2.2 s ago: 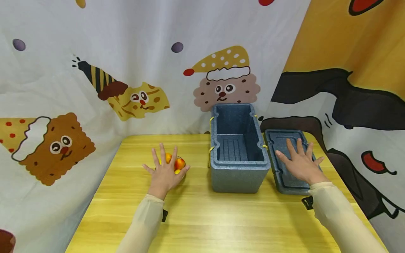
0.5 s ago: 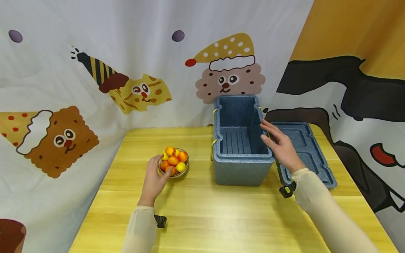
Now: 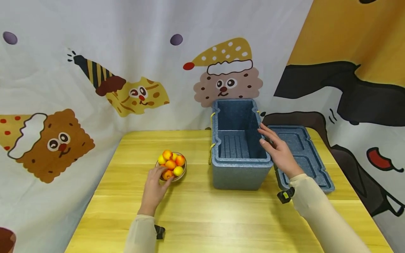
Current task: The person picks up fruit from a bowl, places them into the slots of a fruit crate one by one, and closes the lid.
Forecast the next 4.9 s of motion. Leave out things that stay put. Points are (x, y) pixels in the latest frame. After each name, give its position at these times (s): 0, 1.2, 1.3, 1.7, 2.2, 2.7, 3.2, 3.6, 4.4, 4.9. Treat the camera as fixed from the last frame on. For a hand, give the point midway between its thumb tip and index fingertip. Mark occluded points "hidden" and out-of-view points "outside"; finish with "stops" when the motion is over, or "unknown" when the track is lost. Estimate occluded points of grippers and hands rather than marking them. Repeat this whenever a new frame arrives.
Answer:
small orange-red fruit: hidden (164, 171) (165, 169) (174, 147) (205, 121) (229, 98) (238, 92) (233, 99) (236, 103) (235, 128)
left hand: (171, 175) (167, 172) (166, 169) (174, 147) (205, 121) (231, 98) (239, 92) (233, 97) (230, 104) (228, 103)

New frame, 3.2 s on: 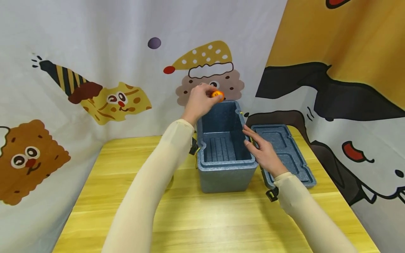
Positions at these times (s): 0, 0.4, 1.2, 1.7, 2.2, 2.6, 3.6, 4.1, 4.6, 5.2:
small orange-red fruit: (218, 96) (214, 102) (216, 107) (216, 131) stops
left hand: (222, 94) (216, 100) (213, 107) (212, 105) (208, 108) (201, 116) (169, 162) (159, 178) (159, 181) (159, 183)

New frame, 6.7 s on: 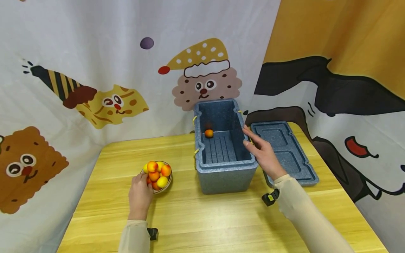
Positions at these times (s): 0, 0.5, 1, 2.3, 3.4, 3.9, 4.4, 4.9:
small orange-red fruit: (149, 180) (148, 179) (144, 181) (176, 132) (213, 96) (223, 95) (219, 104) (218, 112)
left hand: (149, 180) (148, 180) (143, 181) (175, 133) (213, 96) (223, 94) (222, 102) (220, 110)

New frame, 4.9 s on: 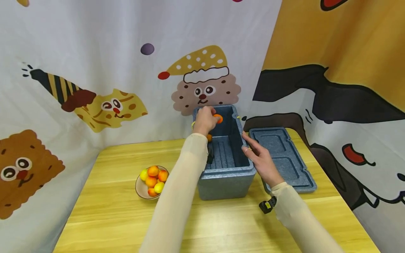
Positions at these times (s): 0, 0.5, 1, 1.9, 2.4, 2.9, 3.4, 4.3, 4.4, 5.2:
small orange-red fruit: (218, 119) (209, 158) stops
left hand: (219, 115) (216, 110) (214, 111) (176, 129) (164, 152) (157, 174) (153, 183) (151, 182) (152, 181) (147, 183)

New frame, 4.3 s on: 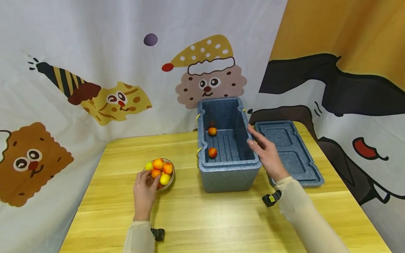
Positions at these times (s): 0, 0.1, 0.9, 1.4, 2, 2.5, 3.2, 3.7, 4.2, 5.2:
small orange-red fruit: (156, 174) (156, 174) (153, 174) (149, 176) (152, 164) (155, 154) (163, 144) (167, 132) (175, 119) (205, 101)
left hand: (156, 175) (156, 174) (152, 176) (148, 179) (151, 166) (154, 156) (162, 145) (167, 133) (176, 118) (209, 99)

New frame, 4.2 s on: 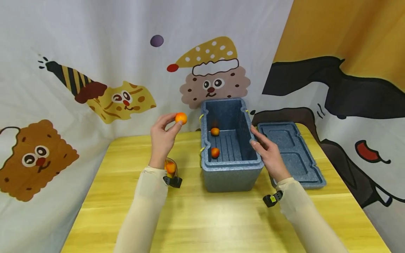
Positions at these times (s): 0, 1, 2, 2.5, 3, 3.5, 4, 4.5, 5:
small orange-red fruit: (181, 118) (210, 101) (226, 106) (225, 111) (225, 115) (231, 132) stops
left hand: (180, 118) (213, 99) (229, 103) (227, 108) (227, 112) (224, 108) (226, 107) (217, 108) (196, 122)

